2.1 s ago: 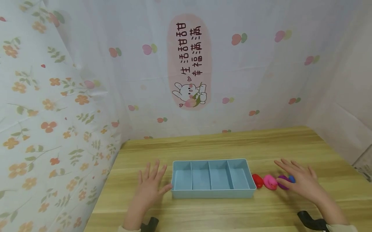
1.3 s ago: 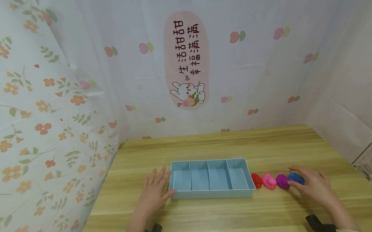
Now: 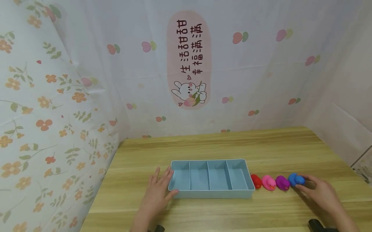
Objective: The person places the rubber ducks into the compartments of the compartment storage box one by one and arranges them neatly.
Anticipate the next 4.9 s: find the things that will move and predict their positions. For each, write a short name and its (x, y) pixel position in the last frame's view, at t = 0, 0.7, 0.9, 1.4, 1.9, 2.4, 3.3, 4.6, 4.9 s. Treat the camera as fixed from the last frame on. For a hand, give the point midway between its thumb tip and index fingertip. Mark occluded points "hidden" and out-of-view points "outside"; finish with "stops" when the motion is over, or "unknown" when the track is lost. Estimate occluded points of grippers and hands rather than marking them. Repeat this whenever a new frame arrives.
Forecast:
blue rubber duck: (296, 180) (289, 173) (284, 171) (270, 168) (258, 167) (245, 165) (222, 166) (187, 171) (181, 172)
right hand: (301, 181) (294, 173) (288, 171) (272, 170) (260, 168) (247, 166) (223, 168) (188, 172) (182, 174)

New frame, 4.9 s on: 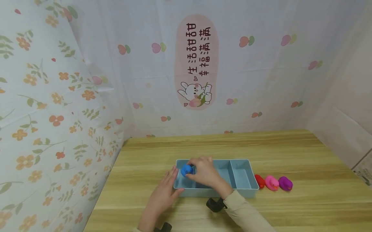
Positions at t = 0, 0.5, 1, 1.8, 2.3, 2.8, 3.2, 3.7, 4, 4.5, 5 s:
blue rubber duck: (187, 171) (184, 175) (183, 175) (184, 177) stops
right hand: (188, 173) (185, 177) (185, 178) (185, 178) (186, 176) (195, 175) (203, 176) (211, 175) (218, 175) (231, 174) (247, 174)

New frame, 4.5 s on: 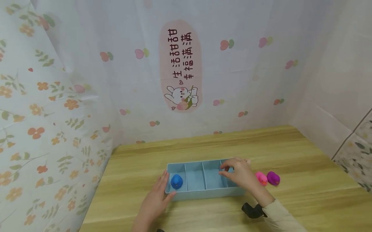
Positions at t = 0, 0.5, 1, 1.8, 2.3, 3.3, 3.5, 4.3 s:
purple rubber duck: (273, 179) (273, 179) (273, 179) (273, 179) (274, 178) (270, 171) (265, 168) (249, 165)
right hand: (221, 174) (236, 172) (254, 170) (274, 176) (274, 180) (271, 173) (267, 169) (251, 167)

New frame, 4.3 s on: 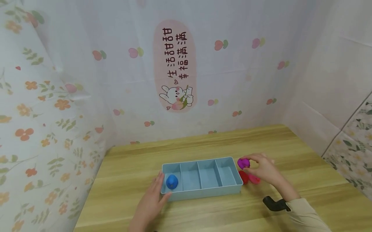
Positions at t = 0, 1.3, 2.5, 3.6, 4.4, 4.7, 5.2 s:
purple rubber duck: (244, 164) (209, 167) (190, 176) stops
right hand: (245, 165) (209, 169) (191, 179) (192, 176) (212, 170) (219, 170) (236, 168)

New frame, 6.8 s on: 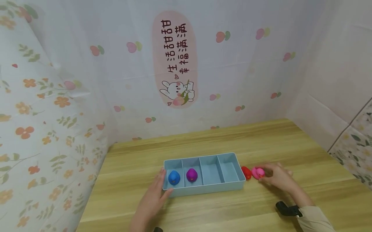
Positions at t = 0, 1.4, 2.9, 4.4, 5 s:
pink rubber duck: (258, 173) (247, 159) (218, 165) (210, 174) (210, 174)
right hand: (259, 174) (249, 160) (220, 167) (213, 177) (212, 173)

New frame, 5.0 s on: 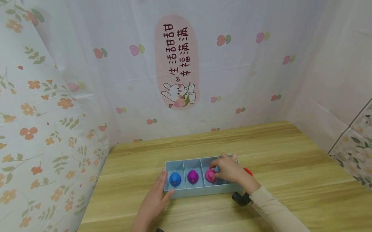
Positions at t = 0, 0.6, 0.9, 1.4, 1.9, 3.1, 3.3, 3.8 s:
red rubber duck: (248, 172) (248, 172) (248, 172) (248, 172) (248, 175) (249, 173) (249, 171) (249, 163)
right hand: (213, 175) (222, 168) (233, 165) (245, 167) (248, 172) (249, 175) (250, 173) (251, 165)

